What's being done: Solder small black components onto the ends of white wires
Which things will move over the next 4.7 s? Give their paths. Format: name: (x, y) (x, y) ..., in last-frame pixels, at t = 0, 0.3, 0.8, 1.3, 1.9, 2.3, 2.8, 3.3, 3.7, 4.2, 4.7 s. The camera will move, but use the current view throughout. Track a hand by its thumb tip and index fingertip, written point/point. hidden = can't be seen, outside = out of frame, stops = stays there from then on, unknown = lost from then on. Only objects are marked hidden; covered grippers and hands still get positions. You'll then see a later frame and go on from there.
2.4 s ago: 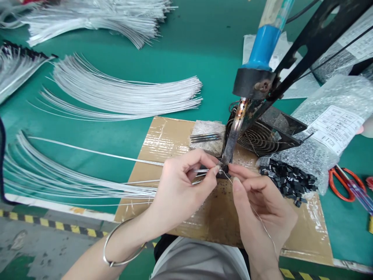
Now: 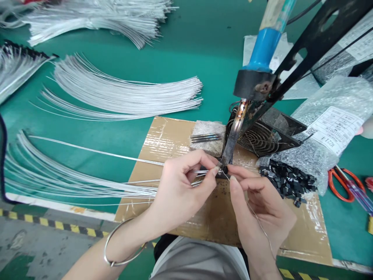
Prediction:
white wire pair: (122, 157) (123, 157) (124, 157) (124, 157) (123, 158) (123, 158) (122, 157) (122, 157) (122, 158) (121, 158) (90, 137)
small black component: (225, 170) (225, 169) (225, 170) (225, 169) (225, 170) (225, 170) (225, 170) (225, 171) (225, 171) (224, 172) (181, 120)
thin silver solder wire: (256, 217) (257, 217) (257, 217) (257, 216) (256, 216) (255, 218) (253, 217) (253, 219) (253, 219) (254, 220) (284, 217)
left hand: (216, 169)/(217, 176) (214, 170)/(216, 176) (215, 170)/(216, 175) (216, 170)/(217, 175) (214, 170)/(217, 176) (216, 171)/(219, 177) (215, 170)/(218, 177) (215, 171)/(218, 178) (216, 172)/(219, 179) (214, 171)/(217, 179) (164, 135)/(165, 136)
right hand: (231, 182)/(233, 193) (233, 180)/(235, 194) (231, 182)/(234, 193) (230, 183)/(234, 192) (230, 182)/(234, 192) (228, 181)/(230, 189) (232, 179)/(231, 190) (229, 181)/(230, 189) (232, 180)/(231, 189) (228, 184)/(231, 194) (263, 187)/(267, 197)

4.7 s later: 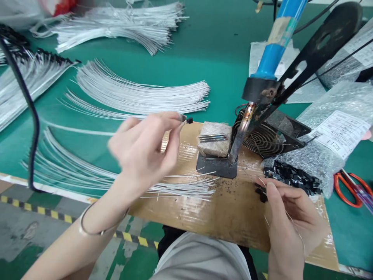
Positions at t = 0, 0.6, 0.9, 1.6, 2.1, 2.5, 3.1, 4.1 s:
small black component: (190, 121) (183, 131) stops
thin silver solder wire: (287, 214) (287, 216) (289, 219) (287, 217) (289, 221) (291, 223) (304, 229) (296, 231)
left hand: (175, 134)/(176, 135) (192, 171)/(191, 172) (202, 170)/(203, 172) (193, 178)/(198, 177) (185, 193)/(187, 190) (186, 181)/(186, 187) (195, 187)/(199, 192) (211, 190)/(210, 199)
right hand: (266, 186)/(270, 195) (267, 187)/(270, 196) (268, 190)/(272, 198) (268, 189)/(273, 198) (268, 189)/(274, 199) (269, 192)/(273, 199) (285, 194)/(287, 200) (268, 192)/(268, 190)

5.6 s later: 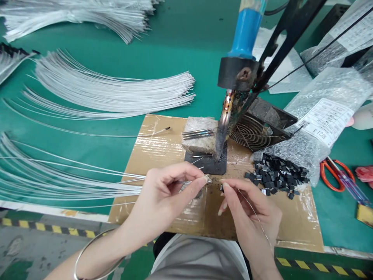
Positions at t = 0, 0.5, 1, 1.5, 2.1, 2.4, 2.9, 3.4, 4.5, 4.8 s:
thin silver solder wire: (257, 216) (256, 215) (256, 215) (253, 216) (252, 215) (251, 215) (253, 220) (242, 213) (245, 205) (245, 205)
white wire pair: (106, 170) (107, 170) (108, 170) (109, 167) (109, 166) (109, 166) (109, 164) (110, 161) (110, 156) (111, 156)
small black component: (222, 187) (221, 187) (220, 186) (216, 187) (216, 186) (218, 183) (216, 176) (216, 172) (217, 164) (217, 164)
left hand: (204, 179)/(206, 187) (204, 179)/(207, 186) (205, 180)/(206, 190) (209, 184)/(210, 194) (211, 182)/(212, 194) (211, 181)/(211, 190) (209, 174)/(209, 182) (208, 172)/(209, 180) (209, 161)/(210, 169) (208, 161)/(210, 170)
right hand: (226, 188)/(222, 183) (224, 186)/(220, 183) (223, 184)/(219, 182) (220, 185)/(215, 180) (220, 184)/(214, 179) (235, 181)/(220, 175) (237, 187)/(236, 205) (225, 187)/(226, 197) (225, 178)/(228, 187) (225, 176)/(228, 188)

